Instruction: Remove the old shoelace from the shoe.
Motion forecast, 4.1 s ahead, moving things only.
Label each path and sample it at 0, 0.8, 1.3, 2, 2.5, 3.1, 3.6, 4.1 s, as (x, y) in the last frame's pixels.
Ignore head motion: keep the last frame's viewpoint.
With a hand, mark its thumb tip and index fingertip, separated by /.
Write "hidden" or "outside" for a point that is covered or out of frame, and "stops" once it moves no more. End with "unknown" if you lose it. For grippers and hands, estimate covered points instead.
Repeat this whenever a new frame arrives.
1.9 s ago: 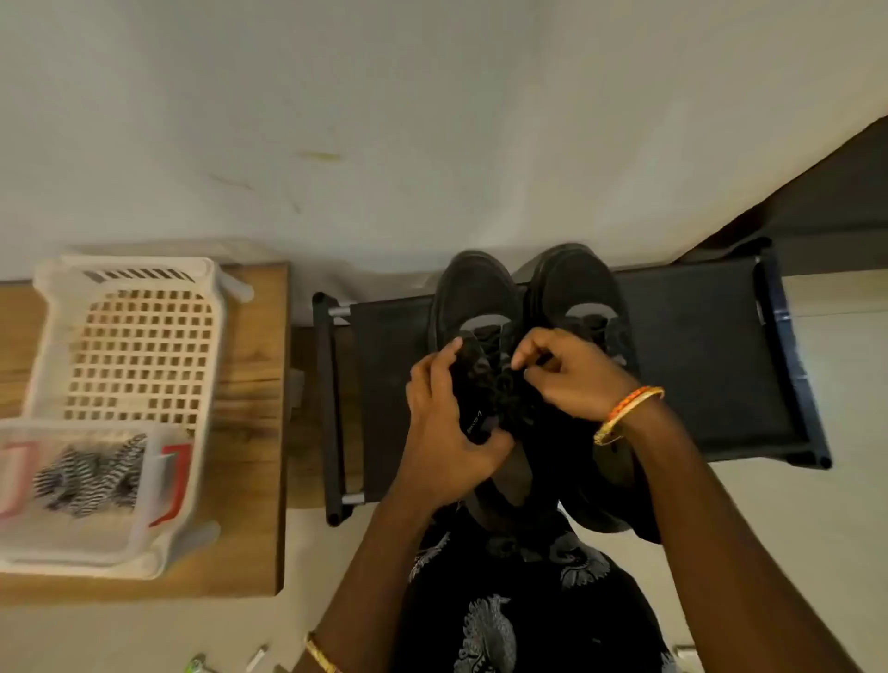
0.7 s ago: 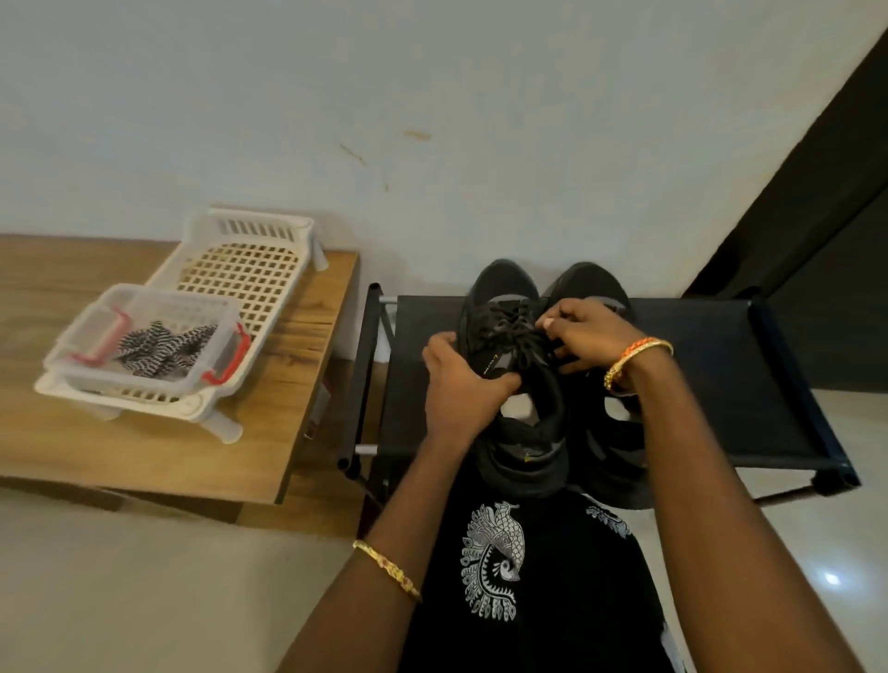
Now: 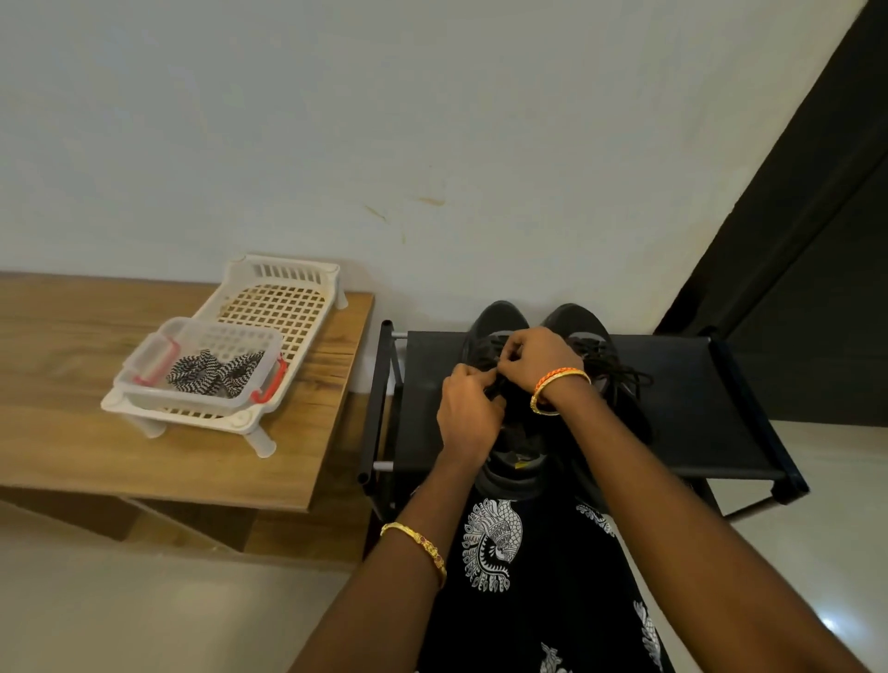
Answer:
black shoelace: (499, 361) (536, 322) (556, 266) (523, 343) (471, 294) (557, 314) (512, 362) (525, 364)
left hand: (496, 394)/(496, 367) (493, 396)/(498, 354) (498, 395)/(498, 351) (526, 325)/(526, 346) (422, 187)/(415, 192) (517, 378)/(501, 358) (513, 371)/(514, 361) (513, 363)/(508, 371)
right hand: (501, 361)/(500, 362) (551, 313)/(548, 313) (597, 207)/(602, 194) (529, 403)/(541, 374) (523, 383)/(526, 366) (586, 278)/(593, 273) (532, 382)/(528, 365) (537, 401)/(538, 384)

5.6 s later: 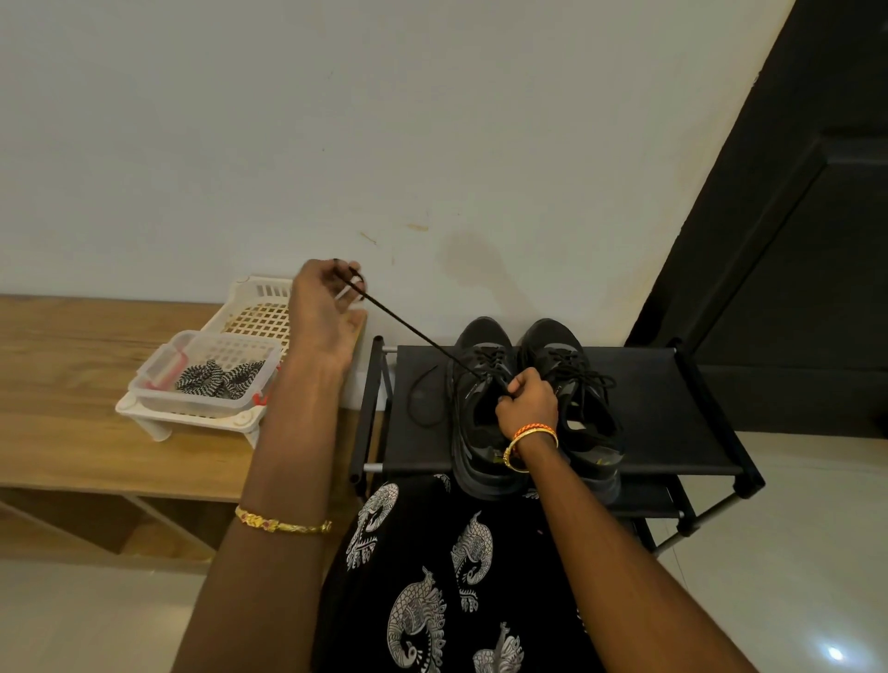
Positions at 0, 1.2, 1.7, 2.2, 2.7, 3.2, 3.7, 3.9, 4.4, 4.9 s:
black shoelace: (425, 339) (524, 330) (492, 366) (495, 367) (494, 367) (496, 364) (477, 367) (493, 365) (478, 368) (493, 366)
left hand: (334, 265)/(349, 271) (487, 391)/(490, 367) (495, 375)/(490, 365) (491, 370)/(488, 376) (491, 371)/(493, 367) (501, 374)/(491, 367) (454, 364)/(443, 356) (502, 381)/(497, 368) (458, 366)/(454, 368) (499, 385)/(496, 378)
right hand: (511, 402)/(512, 387) (542, 287)/(541, 281) (508, 392)/(515, 391) (512, 394)/(518, 389) stops

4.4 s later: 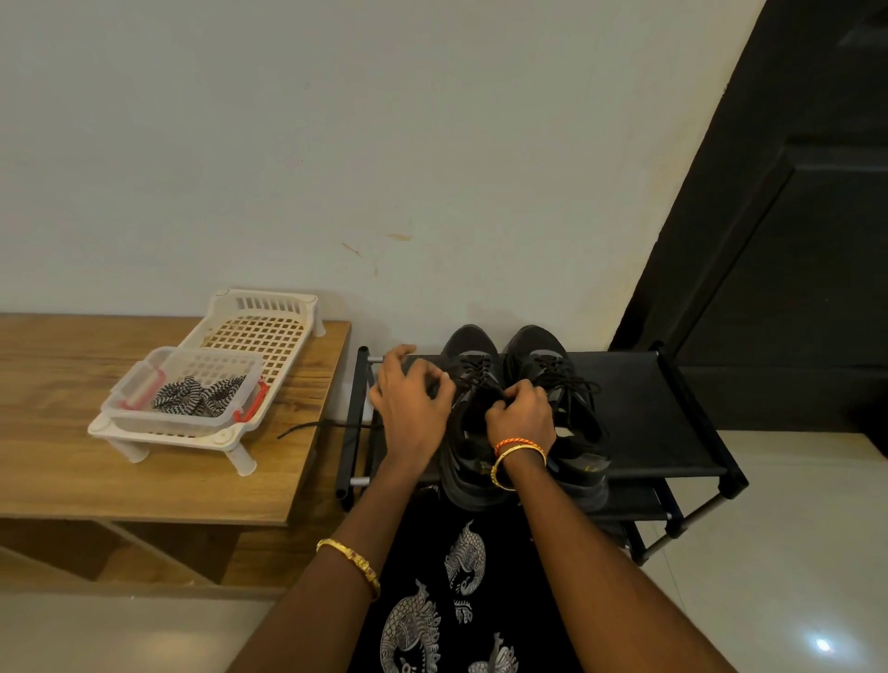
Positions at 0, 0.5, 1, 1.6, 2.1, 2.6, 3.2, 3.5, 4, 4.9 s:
black shoelace: (463, 377) (479, 375) (464, 377) (475, 375) (471, 376) (474, 379) (481, 374) (473, 378) (481, 371) (472, 377)
left hand: (444, 376)/(439, 378) (485, 394)/(482, 387) (454, 385)/(441, 371) (470, 399)/(462, 398) (465, 400)/(445, 382) (467, 395)/(459, 384) (465, 402)/(458, 386) (464, 400)/(456, 385) (465, 401)/(456, 384) (472, 406)/(465, 402)
right hand: (502, 402)/(507, 396) (502, 403)/(507, 396) (503, 402)/(507, 397) (503, 402)/(508, 397) (503, 402)/(509, 378) (486, 384)/(488, 379) (511, 367)/(503, 361) (477, 388)/(479, 383) (520, 356)/(523, 357) (480, 386)/(484, 379)

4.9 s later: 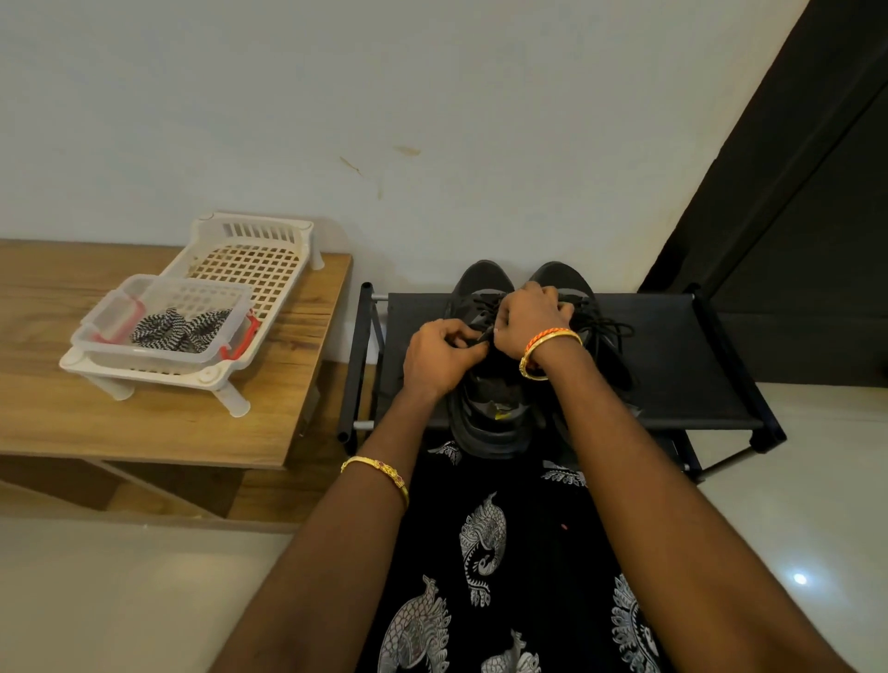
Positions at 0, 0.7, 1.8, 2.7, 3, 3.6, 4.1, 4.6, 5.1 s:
black shoelace: (487, 316) (487, 320) (507, 300) (487, 319) (496, 313) (502, 307) (486, 313) (492, 313) (484, 310)
left hand: (486, 349)/(479, 345) (486, 341)/(474, 338) (484, 343)/(470, 342) (485, 341)/(471, 339) (486, 341)/(471, 339) (483, 340)/(475, 329) (471, 328)/(483, 303) (486, 315)/(483, 312) (473, 307)/(480, 306)
right hand: (496, 327)/(500, 320) (494, 334)/(496, 326) (513, 295)/(514, 287) (490, 331)/(494, 327) (506, 314)/(507, 320) (545, 288)/(550, 263) (500, 326)/(498, 322) stops

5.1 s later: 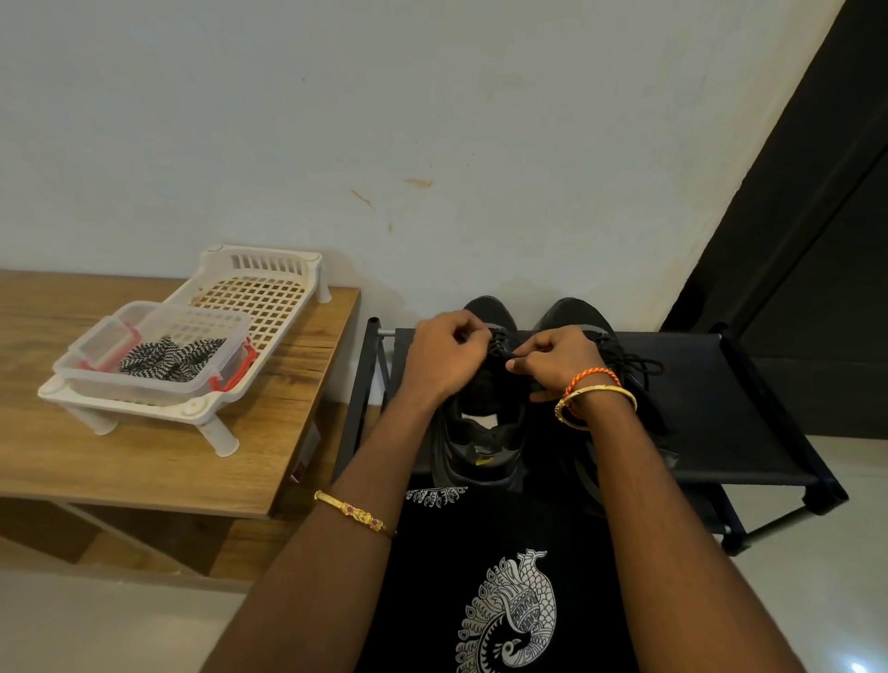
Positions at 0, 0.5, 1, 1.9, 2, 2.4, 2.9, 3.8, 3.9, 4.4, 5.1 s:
black shoelace: (497, 344) (504, 347) (486, 344) (459, 332) (464, 336) (495, 346) (463, 340) (466, 332) (419, 336) (479, 346) (480, 343)
left hand: (485, 340)/(492, 339) (498, 350)/(493, 347) (473, 338)/(471, 308) (420, 313)/(413, 309) (443, 327)/(429, 303) (497, 356)/(495, 344) (426, 321)/(420, 323) (428, 313)/(423, 323) (396, 313)/(388, 321) (479, 374)/(464, 374) (478, 362)/(465, 375)
right hand: (509, 361)/(509, 357) (513, 364)/(512, 364) (506, 373)/(523, 375) (504, 376)/(519, 382) (504, 375)/(520, 382) (499, 375)/(517, 382) (502, 376)/(518, 383) (504, 376)/(517, 384) (505, 375)/(519, 384) (489, 356)/(485, 343) (498, 336)/(498, 341)

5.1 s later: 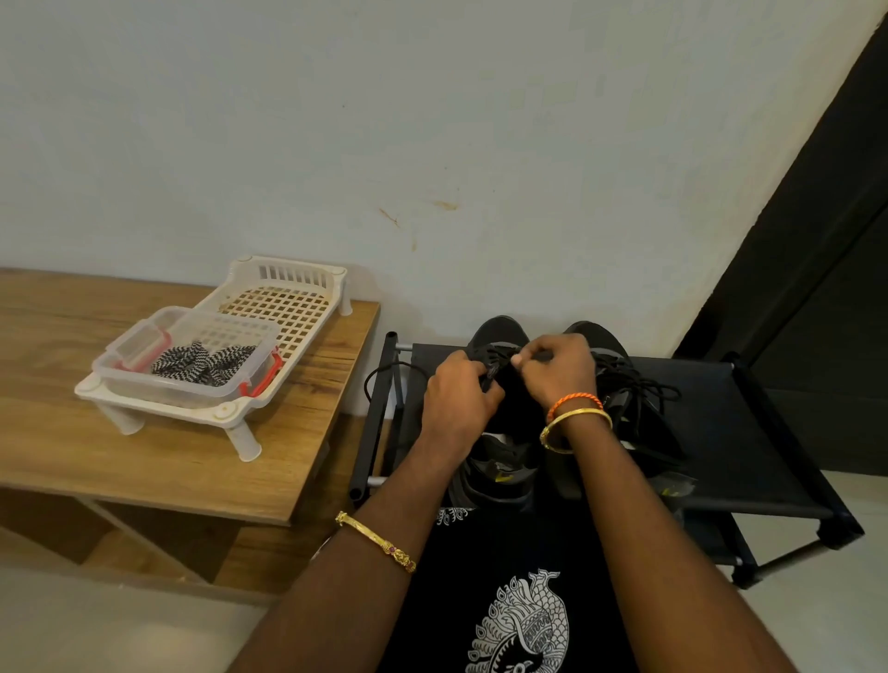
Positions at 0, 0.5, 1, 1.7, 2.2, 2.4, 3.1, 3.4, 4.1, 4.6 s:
black shoelace: (499, 361) (501, 358) (507, 359) (497, 362) (528, 353) (512, 358) (529, 356) (503, 359) (514, 364) (530, 365)
left hand: (497, 380)/(484, 392) (496, 379)/(487, 381) (493, 376)/(481, 374) (492, 373)/(479, 376) (493, 380)/(487, 375) stops
right hand: (517, 355)/(518, 360) (518, 363)/(512, 353) (523, 353)/(522, 355) (500, 366)/(498, 366) (583, 331)/(588, 326) (537, 347)/(528, 351) (566, 341)/(563, 338) (520, 352)/(515, 355) (541, 368)/(543, 375) (582, 357)/(578, 362)

